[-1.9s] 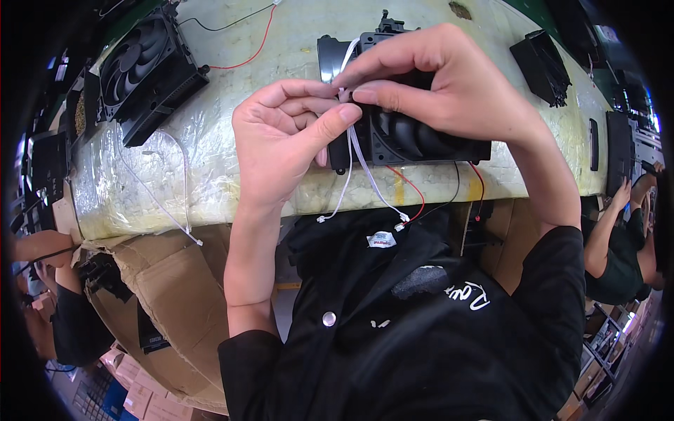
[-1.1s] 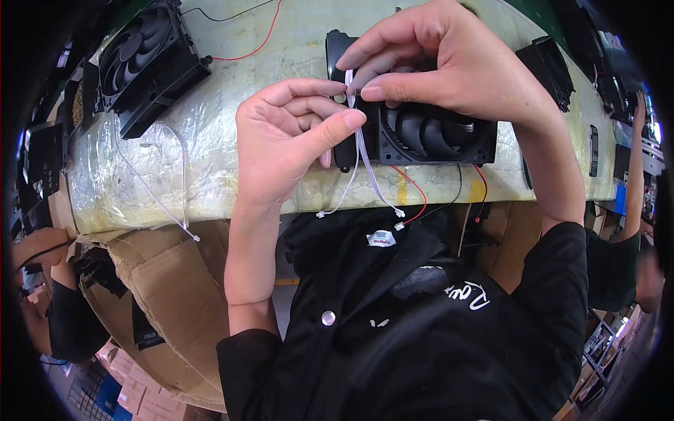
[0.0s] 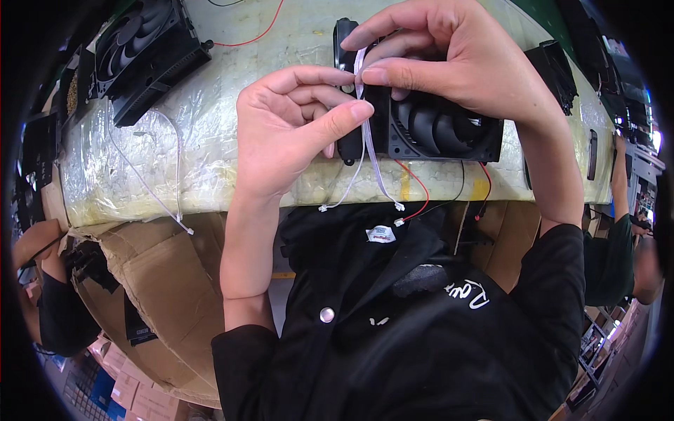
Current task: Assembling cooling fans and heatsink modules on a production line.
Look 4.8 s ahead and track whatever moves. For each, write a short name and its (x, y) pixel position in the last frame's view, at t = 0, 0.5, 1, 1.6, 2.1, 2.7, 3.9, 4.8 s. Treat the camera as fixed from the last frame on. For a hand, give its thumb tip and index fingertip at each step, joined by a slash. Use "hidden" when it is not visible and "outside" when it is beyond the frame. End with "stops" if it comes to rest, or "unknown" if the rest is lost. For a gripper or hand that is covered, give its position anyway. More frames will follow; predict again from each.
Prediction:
black fan and heatsink module: (423, 107) (425, 109) (415, 91) (429, 108) (439, 101) (438, 89) (435, 77) (441, 82)
green-handled cutting pliers: (528, 174) (528, 174) (528, 174) (528, 174) (528, 174) (525, 136) (426, 123) (527, 125)
black zip tie: (358, 87) (362, 91) (385, 115) (384, 153) (375, 154) (367, 108) (351, 83) hidden
left hand: (368, 108)/(354, 79) (373, 106)/(357, 78) (383, 133)/(383, 108) (370, 157)/(382, 148) (358, 153)/(371, 141) (357, 113)/(371, 100) (360, 92)/(353, 87) (280, 203)/(272, 191)
right hand: (374, 69)/(358, 49) (378, 78)/(360, 51) (399, 120)/(389, 68) (404, 190)/(404, 146) (398, 176)/(407, 170) (516, 142)/(538, 121) (468, 139)/(446, 100) (425, 137)/(416, 93)

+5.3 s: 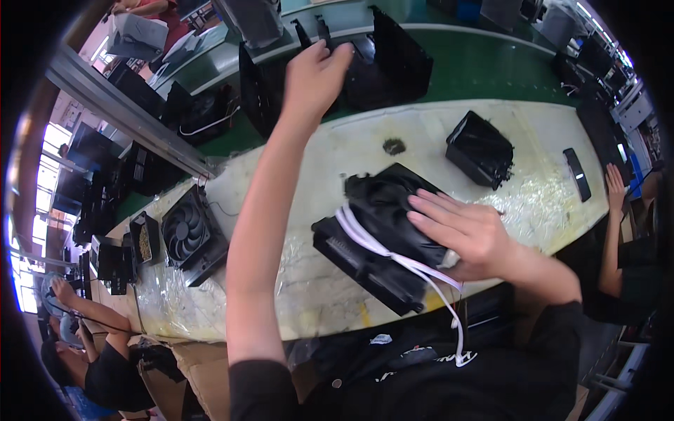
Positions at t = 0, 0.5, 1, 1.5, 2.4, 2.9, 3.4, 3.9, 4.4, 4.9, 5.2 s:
black fan and heatsink module: (390, 237) (539, 216) (545, 277) (451, 340) (396, 284) (411, 283) (408, 287) (415, 280) (417, 273) (421, 262) (423, 259)
black plastic housing shell: (379, 72) (399, 62) (441, 78) (339, 260) (325, 212) (328, 212) (328, 215) (325, 215) (328, 211) (327, 211) (332, 201)
left hand: (348, 58)/(325, 52) (374, 52)/(374, 54) (359, 66)/(353, 66) (356, 322)/(306, 278) (286, 264)/(275, 230) (285, 274)/(280, 239) (284, 276)/(279, 241) (284, 274)/(281, 240) (287, 266)/(282, 235) (291, 265)/(287, 230) (297, 255)/(288, 229)
right hand: (430, 263)/(421, 213) (572, 258)/(559, 216) (580, 310)/(558, 273) (517, 356)/(481, 336) (440, 296)/(404, 269) (450, 302)/(428, 271) (454, 299)/(423, 272) (457, 289)/(437, 262) (465, 283)/(438, 259) (466, 276)/(448, 253) (452, 279)/(440, 247)

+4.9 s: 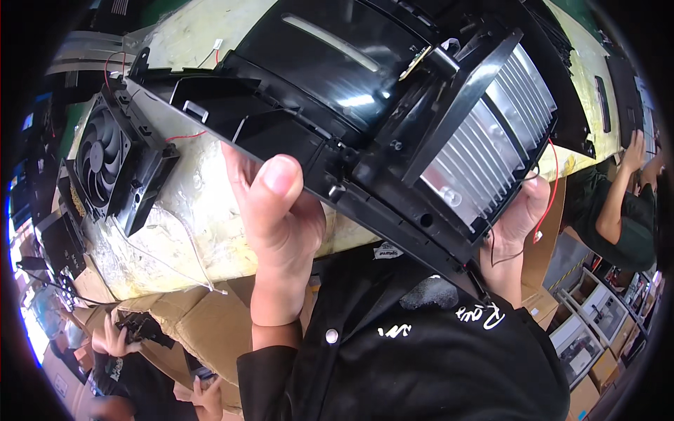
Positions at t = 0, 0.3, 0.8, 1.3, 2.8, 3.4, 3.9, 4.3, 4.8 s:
black fan and heatsink module: (463, 142) (469, 138) (448, 147) (444, 153) hidden hidden hidden hidden hidden
black plastic housing shell: (329, 55) (333, 42) (328, 57) (379, 61) outside hidden hidden hidden hidden
black plastic housing shell: outside outside outside outside outside hidden hidden (569, 129) (532, 263)
left hand: (283, 159)/(257, 94) (294, 136)/(257, 94) (281, 202)/(277, 145) (277, 187)/(304, 121) unknown
right hand: (532, 177)/(509, 139) (522, 179)/(496, 128) (561, 222)/(551, 191) (540, 43)/(503, 42) unknown

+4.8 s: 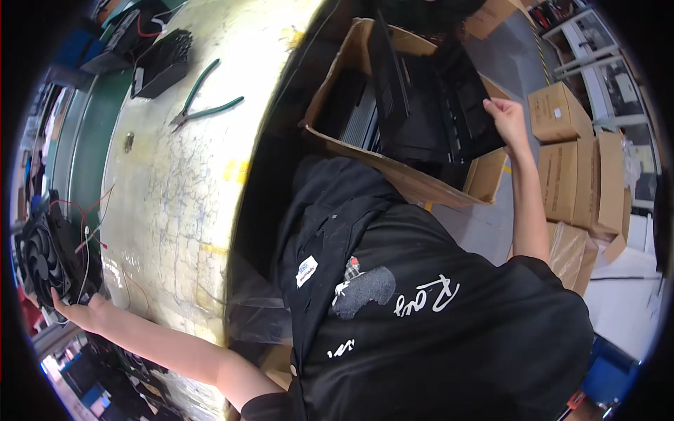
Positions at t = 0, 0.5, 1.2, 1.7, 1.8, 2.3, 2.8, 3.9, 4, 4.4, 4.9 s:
black fan and heatsink module: (55, 258) (115, 295) (148, 267) (156, 259) (157, 246) (167, 256) (142, 259) (146, 262) (147, 262) (153, 257) (146, 258)
black plastic housing shell: (432, 103) (370, 104) (378, 104) (338, 123) stops
left hand: (56, 286)/(58, 283) (127, 348)/(119, 328) (170, 292)/(134, 286) (196, 301)/(141, 292) (204, 290)/(136, 283) (234, 327)/(146, 262) (214, 282)/(172, 288) (148, 302)/(140, 295) (152, 301)/(144, 296) (154, 304)/(146, 295) (162, 313)/(150, 301)
right hand: (484, 102)/(480, 107) (407, 103)/(412, 96) (410, 118)/(415, 111) (378, 87)/(396, 75) (328, 63)/(341, 29) (217, 229)/(137, 158) (176, 213)/(100, 160) (129, 248)/(143, 214) (142, 240)/(135, 202) (165, 60)/(164, 57) (110, 104)/(113, 101)

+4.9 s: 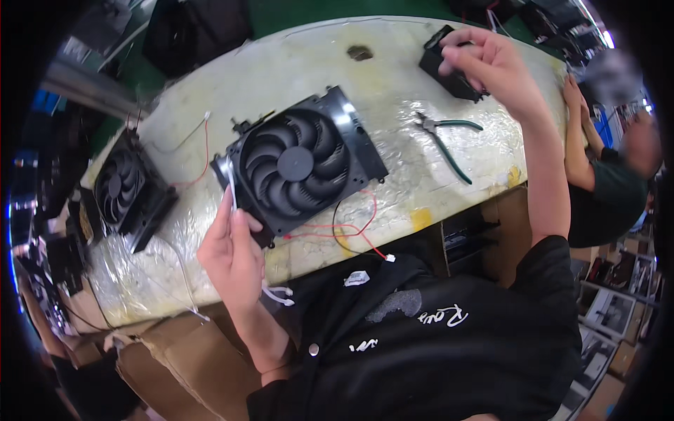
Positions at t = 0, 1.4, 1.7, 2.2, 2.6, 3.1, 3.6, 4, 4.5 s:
black fan and heatsink module: (298, 166) (273, 188) (276, 192) (285, 190) (294, 189) (287, 186) (277, 188) stops
black zip tie: (461, 46) hidden hidden hidden hidden hidden (246, 200) stops
left hand: (239, 214)/(231, 185) (241, 214)/(247, 192) (229, 220)/(239, 202) (246, 217)/(255, 203) (267, 230)/(254, 202) (241, 221)/(256, 203) (249, 209)/(253, 202) (251, 207)/(253, 200) (254, 204)/(248, 196)
right hand: (450, 53)/(440, 43) (228, 168)/(224, 165) (226, 186)/(234, 175) (235, 197)/(252, 187) (242, 193)/(258, 180) (251, 200)/(260, 189) (248, 196)/(242, 187) (250, 197)/(240, 188) (253, 192)/(249, 187)

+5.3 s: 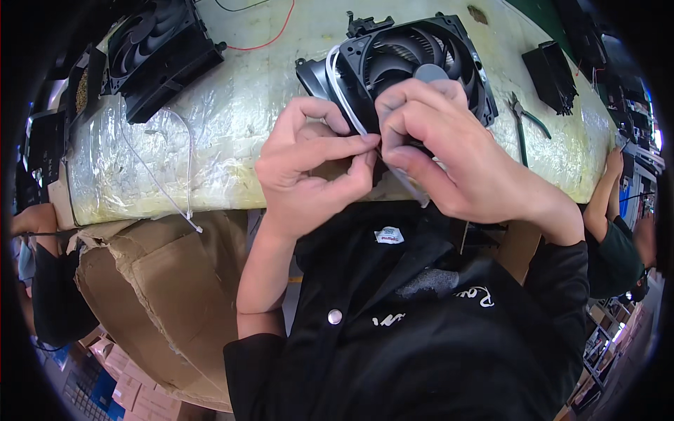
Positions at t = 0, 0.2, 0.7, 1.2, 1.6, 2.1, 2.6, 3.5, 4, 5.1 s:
black fan and heatsink module: (405, 89) (400, 92) (412, 86) (423, 72) (413, 81) (402, 78) (410, 78) (408, 81) (426, 64) (576, 196)
green-handled cutting pliers: (524, 120) (524, 120) (524, 120) (524, 120) (519, 128) (426, 115) (398, 113) (510, 130) (510, 130) hidden
black plastic housing shell: hidden hidden hidden outside outside outside outside outside outside (498, 54)
black zip tie: (378, 147) (369, 142) (358, 129) (347, 116) (338, 105) (312, 103) (320, 106) hidden hidden hidden
left hand: (363, 149)/(371, 135) (358, 150)/(366, 134) (340, 154)/(342, 137) (326, 120)/(331, 97) (337, 109)/(339, 94) (325, 112)/(320, 96) (332, 111)/(327, 103) (287, 195)/(284, 179) unknown
right hand: (402, 158)/(400, 148) (412, 170)/(408, 149) (364, 154)/(366, 141) (398, 142)/(400, 127) (515, 145)/(531, 122) (504, 119)/(453, 62) (481, 135)/(436, 89) (408, 148)/(400, 94) (421, 130)/(410, 76) (599, 252)/(589, 187)

